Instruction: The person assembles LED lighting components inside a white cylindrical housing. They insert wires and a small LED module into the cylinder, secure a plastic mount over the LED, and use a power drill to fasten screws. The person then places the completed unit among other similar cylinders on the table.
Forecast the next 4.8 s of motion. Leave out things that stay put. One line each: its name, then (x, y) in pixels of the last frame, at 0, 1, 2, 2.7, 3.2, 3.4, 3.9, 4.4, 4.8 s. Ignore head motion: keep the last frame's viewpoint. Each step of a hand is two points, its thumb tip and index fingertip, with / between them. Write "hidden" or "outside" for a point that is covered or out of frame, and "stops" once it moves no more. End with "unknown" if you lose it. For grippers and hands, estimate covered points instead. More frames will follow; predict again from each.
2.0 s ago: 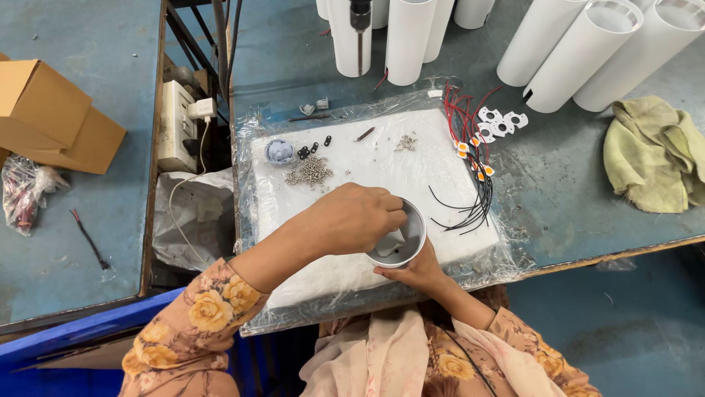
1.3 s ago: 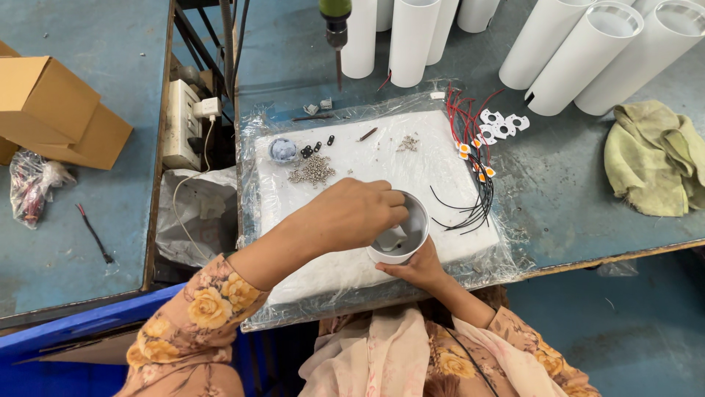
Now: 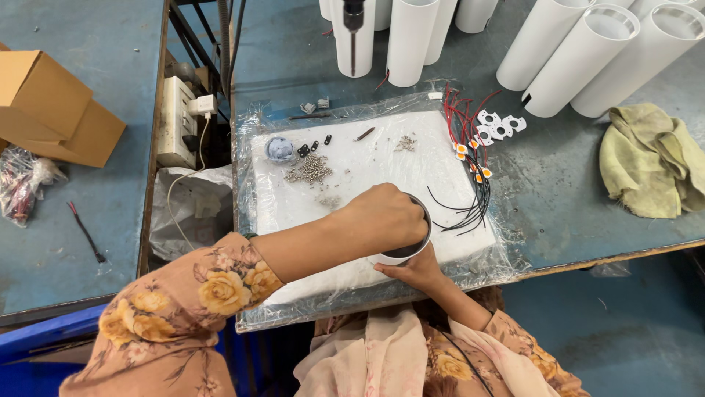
white cylindrical housing: (399, 235) (393, 231) (412, 226) (398, 235) stops
scrap of translucent protective film: hidden (389, 205) (214, 222) hidden hidden hidden (210, 206) stops
left hand: (401, 232)/(397, 229) (369, 190)/(374, 178) (211, 219)/(201, 216) (390, 220)/(385, 220) (381, 221)/(373, 223) (378, 225)/(373, 225) (381, 220)/(382, 214) (380, 225)/(375, 224) (383, 229)/(378, 229)
right hand: (378, 267)/(387, 233) (378, 269)/(386, 236) (390, 264)/(398, 245) (379, 269)/(390, 233) (374, 269)/(396, 218) (378, 269)/(400, 207) (376, 270)/(400, 213) stops

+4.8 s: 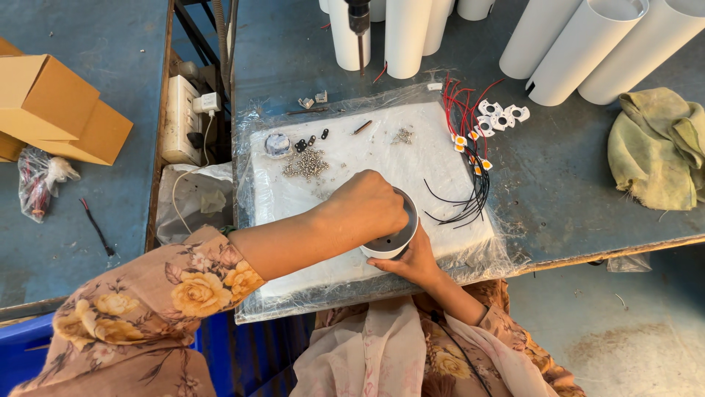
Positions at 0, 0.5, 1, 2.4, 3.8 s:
left hand: (374, 223)/(369, 222) (377, 220)/(372, 218) (371, 221)/(365, 221) (189, 187)/(180, 187) (236, 227)/(227, 229)
right hand: (371, 264)/(395, 207) (371, 263)/(396, 207) (371, 263)/(394, 210) (377, 257)/(385, 229) (374, 264)/(390, 220)

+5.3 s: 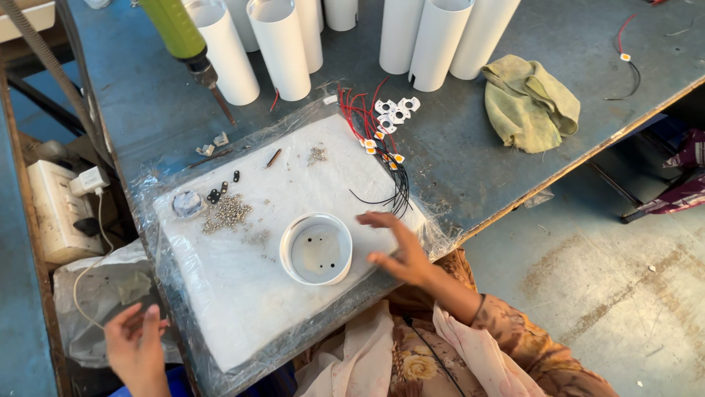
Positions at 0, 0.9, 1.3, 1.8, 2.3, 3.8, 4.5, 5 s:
LED chip with red and black wires: hidden hidden hidden (397, 158) (399, 134) (386, 127) (396, 115) (406, 108)
left hand: (154, 307)/(141, 309) (257, 327)/(246, 321) stops
right hand: (369, 258)/(370, 214) (400, 221)/(398, 220) (403, 220)/(400, 221) (392, 144)/(399, 147) (402, 129)/(403, 125) (400, 139)/(407, 124) (399, 113)/(397, 112) (396, 111)/(410, 99)

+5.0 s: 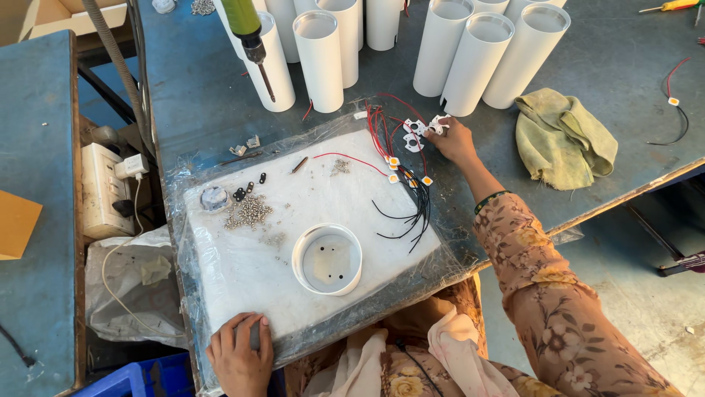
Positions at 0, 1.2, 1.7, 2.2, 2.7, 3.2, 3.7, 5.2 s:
LED chip with red and black wires: (434, 130) (432, 127) (440, 122) (447, 126) (438, 104) (305, 177) (236, 223) (219, 226)
left hand: (262, 322)/(255, 319) (263, 322)/(256, 318) (262, 321)/(256, 318) (262, 321)/(256, 318) (263, 321)/(257, 319) (199, 322)/(201, 317) (224, 239)/(206, 230) (214, 234)/(210, 230)
right hand: (424, 132)/(440, 122) (421, 136)/(436, 118) (435, 131)/(445, 120) (440, 135)/(453, 124) (435, 98)/(433, 102) (315, 183)/(313, 168) (254, 214)/(252, 211) (220, 191)/(217, 187)

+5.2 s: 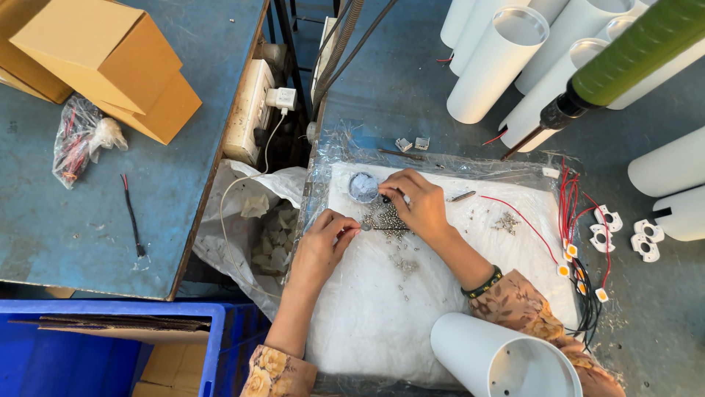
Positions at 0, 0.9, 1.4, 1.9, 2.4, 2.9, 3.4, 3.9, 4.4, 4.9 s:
thin white paste applicator stick: hidden hidden (376, 189) (375, 189) (380, 184) (376, 192) (381, 179) (381, 177) (398, 169) (402, 174)
right hand: (383, 189)/(383, 184) (385, 189)/(385, 186) (384, 192)/(381, 189) (382, 191)/(382, 187) (390, 180)/(388, 176) (387, 191)/(384, 187) (392, 180)/(388, 175) (396, 176)/(394, 172) (400, 177)/(396, 176) (402, 169)/(399, 162)

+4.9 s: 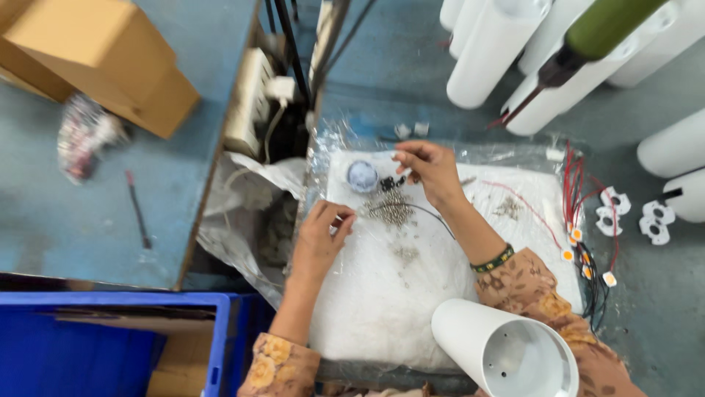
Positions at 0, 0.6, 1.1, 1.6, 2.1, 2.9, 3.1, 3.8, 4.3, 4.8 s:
LED chip with red and black wires: (362, 212) (395, 252) (408, 269) (423, 284) (428, 276) (450, 288) (450, 293) (432, 293) (366, 289) (357, 287)
thin white paste applicator stick: (401, 161) (418, 227) (419, 247) (441, 269) (450, 272) (478, 284) (483, 297) (471, 304) (396, 191) (377, 182)
left hand: (353, 221)/(351, 214) (381, 257)/(375, 253) (392, 277)/(386, 271) (407, 290)/(399, 283) (414, 282)/(408, 277) (436, 289)/(427, 300) (434, 294)/(428, 303) (419, 294)/(409, 303) (355, 296)/(350, 292) (345, 294)/(340, 290)
right hand: (401, 156)/(398, 150) (436, 219)/(428, 210) (437, 242)/(429, 233) (463, 266)/(460, 267) (473, 271)/(469, 276) (502, 285)/(502, 293) (513, 306)/(512, 307) (508, 304)/(503, 304) (404, 192)/(402, 188) (383, 205)/(378, 183)

